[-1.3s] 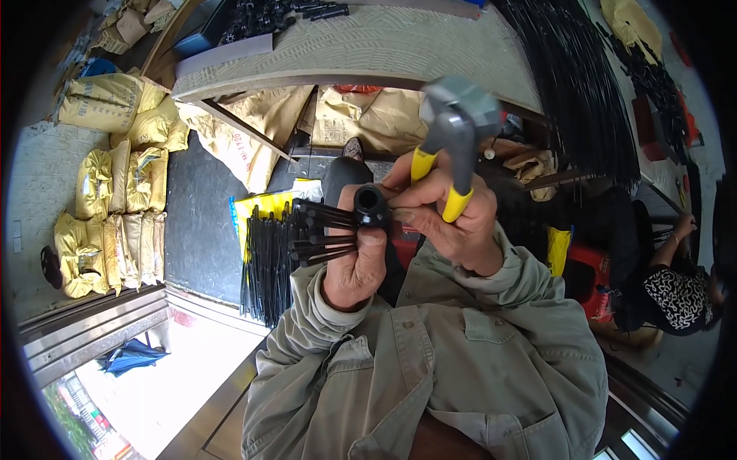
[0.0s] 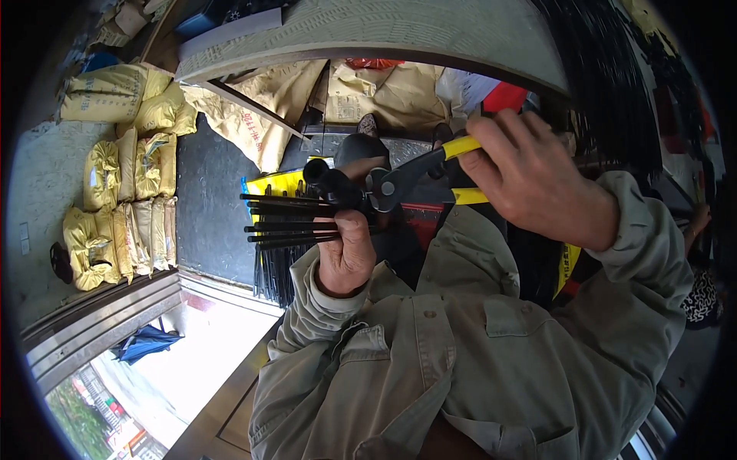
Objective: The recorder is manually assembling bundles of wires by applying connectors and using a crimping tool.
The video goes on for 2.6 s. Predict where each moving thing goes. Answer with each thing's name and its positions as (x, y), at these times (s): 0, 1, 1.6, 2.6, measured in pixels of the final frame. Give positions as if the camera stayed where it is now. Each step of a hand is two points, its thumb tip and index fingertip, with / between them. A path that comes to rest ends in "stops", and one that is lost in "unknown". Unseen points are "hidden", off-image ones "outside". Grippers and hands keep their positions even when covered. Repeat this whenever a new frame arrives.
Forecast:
yellow-handled cutting pliers: (432, 170) (479, 200) (477, 79) (517, 11)
bundle of black rods with connector: (317, 209) (323, 215) (347, 149) (409, 136)
left hand: (346, 213)/(377, 165) (343, 234)/(385, 190) (375, 156)/(382, 139) (424, 143)/(409, 92)
right hand: (487, 165)/(479, 146) (520, 224)/(499, 208) (491, 114)/(488, 89) (399, 176)/(393, 167)

